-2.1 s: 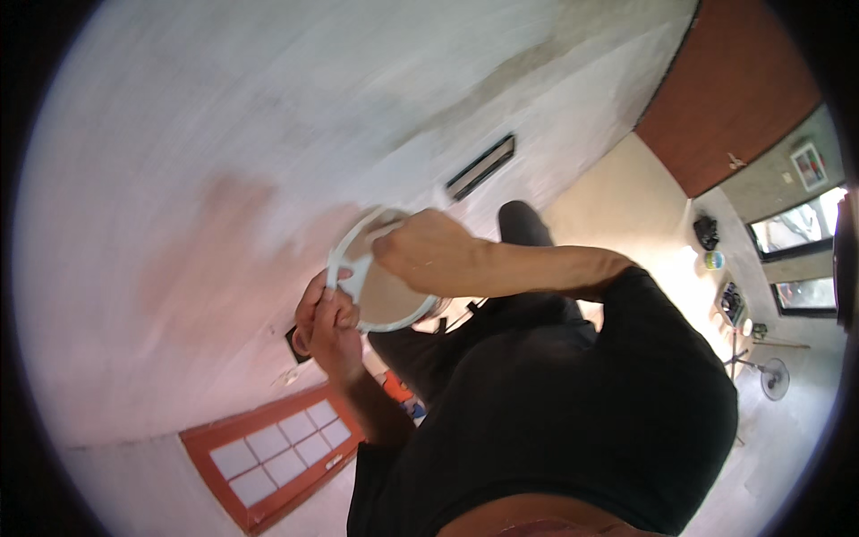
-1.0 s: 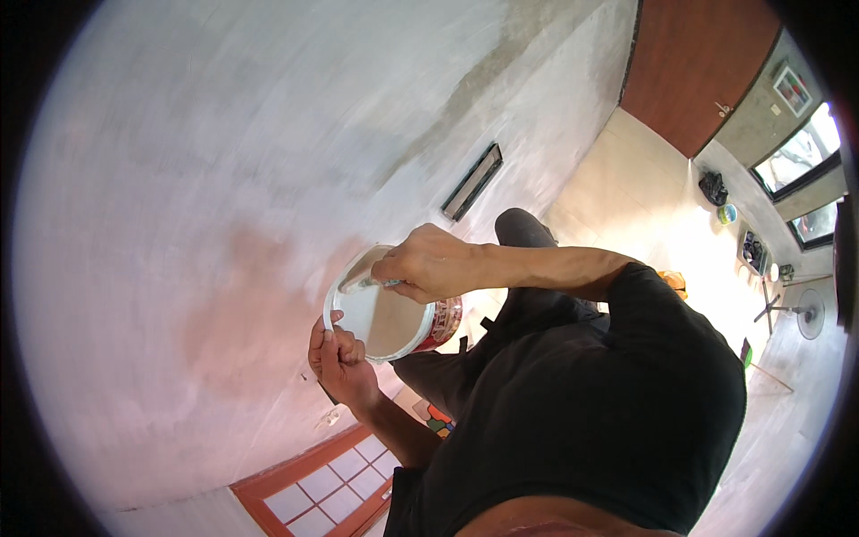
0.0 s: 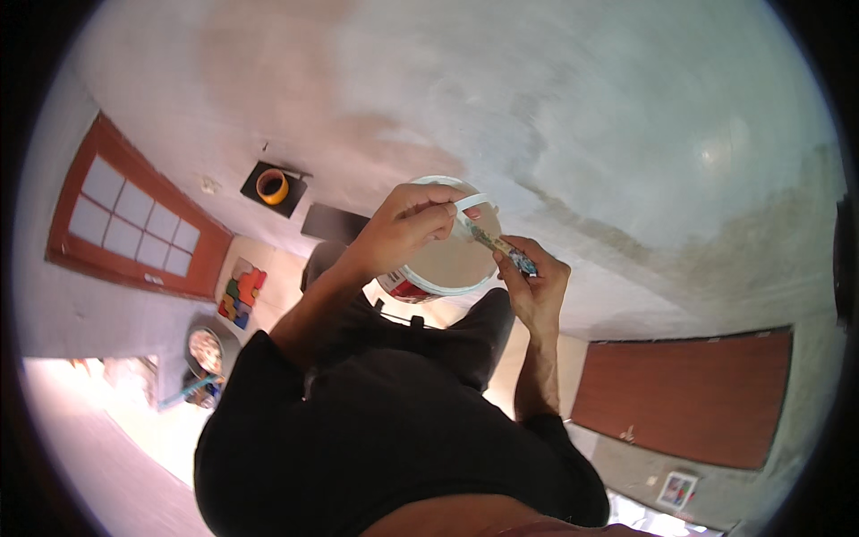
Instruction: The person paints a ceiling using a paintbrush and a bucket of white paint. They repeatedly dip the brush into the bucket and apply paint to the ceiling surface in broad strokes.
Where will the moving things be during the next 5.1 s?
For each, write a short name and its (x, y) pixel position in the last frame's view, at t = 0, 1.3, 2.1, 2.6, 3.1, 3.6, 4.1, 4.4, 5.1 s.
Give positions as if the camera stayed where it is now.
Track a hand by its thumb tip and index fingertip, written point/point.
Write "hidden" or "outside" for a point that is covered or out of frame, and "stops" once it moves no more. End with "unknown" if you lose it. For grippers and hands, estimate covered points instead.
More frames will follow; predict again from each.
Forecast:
white paint bucket with red label: (440, 242) (440, 237) (428, 229) (428, 229) (431, 229) (430, 231) (434, 234) (433, 232) (443, 235)
paintbrush with blue-green handle: (494, 243) (558, 258) (616, 271) (528, 225) (603, 259) (577, 238) (647, 282) (628, 253) (572, 260)
left hand: (453, 213)/(475, 216) (398, 186)/(416, 186) (380, 161)/(398, 163) (381, 164)/(398, 166) (377, 164)/(395, 166) (380, 165)/(397, 166) (381, 165)/(394, 167) (381, 169)/(398, 170) (404, 196)/(421, 194)
right hand: (501, 255)/(504, 240) (576, 287)/(577, 276) (611, 281)/(612, 280) (523, 246)/(528, 242) (597, 274)/(599, 273) (569, 259)/(572, 258) (640, 289)/(643, 289) (615, 263)/(617, 267) (595, 275)/(598, 266)

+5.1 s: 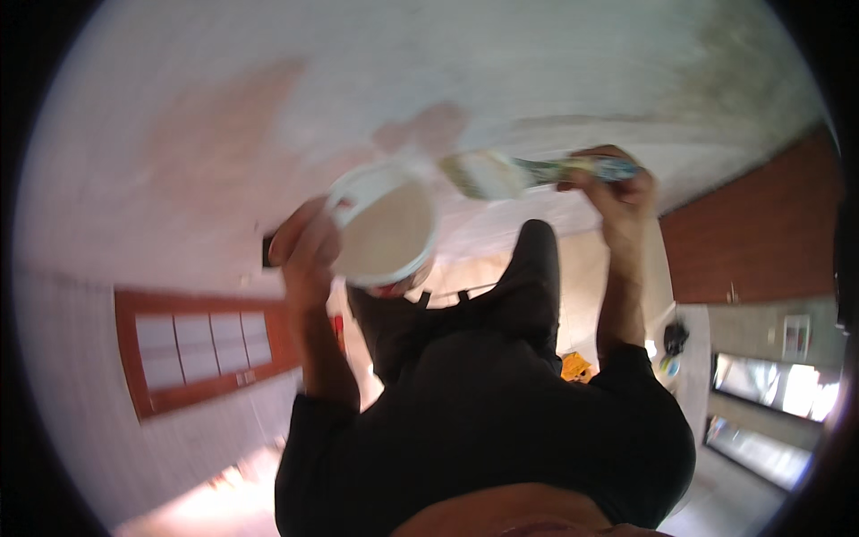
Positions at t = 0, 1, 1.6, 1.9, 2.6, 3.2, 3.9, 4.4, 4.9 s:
white paint bucket with red label: (383, 228) (414, 268) (419, 252) (431, 240) (432, 239) (432, 244) (433, 235) (426, 226) (414, 230)
paintbrush with blue-green handle: (534, 172) (445, 225) (442, 225) (436, 231) (444, 207) (457, 205) (468, 224) (586, 167) (618, 151)
left hand: (320, 220)/(336, 205) (412, 220)/(436, 207) (410, 216)/(435, 209) (397, 209)/(422, 197) (383, 216)/(406, 208) (390, 213)/(417, 207) (378, 204)/(403, 194) (365, 201)/(384, 191) (343, 206)/(361, 198)
right hand: (572, 174)/(571, 162) (443, 231)/(444, 220) (456, 236)/(450, 220) (446, 222)/(453, 217) (457, 231)/(454, 205) (474, 224)/(471, 202) (501, 220)/(490, 212) (616, 188)/(604, 178) (626, 167)/(622, 161)

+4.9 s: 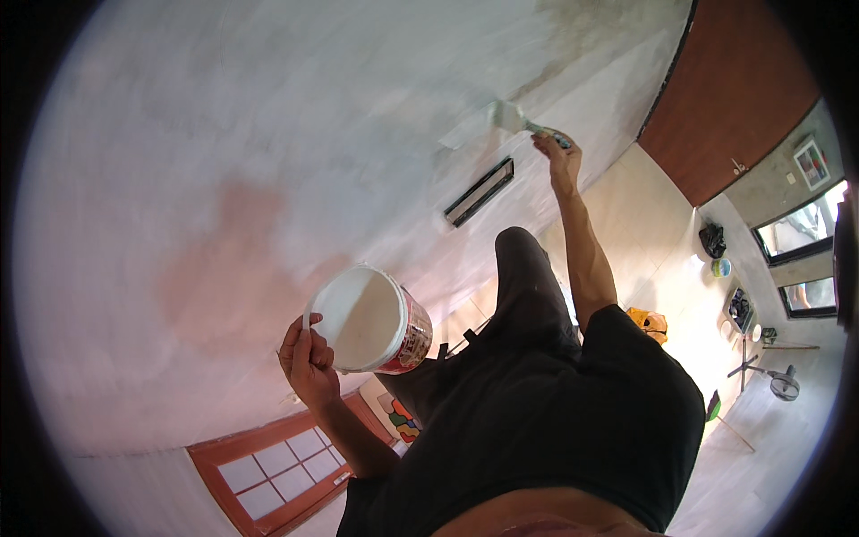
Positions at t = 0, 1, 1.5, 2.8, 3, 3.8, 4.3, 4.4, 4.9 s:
paintbrush with blue-green handle: (530, 126) (535, 126) (479, 165) (547, 114) (586, 87) (581, 95) (515, 110) (476, 152) (516, 111)
right hand: (545, 136)/(541, 131) (547, 138)/(546, 133) (490, 184)/(494, 175) (563, 126)/(560, 119) (593, 98)/(592, 94) (584, 113)/(586, 108) (516, 135)/(524, 125) (487, 178)/(493, 165) (540, 123)/(539, 117)

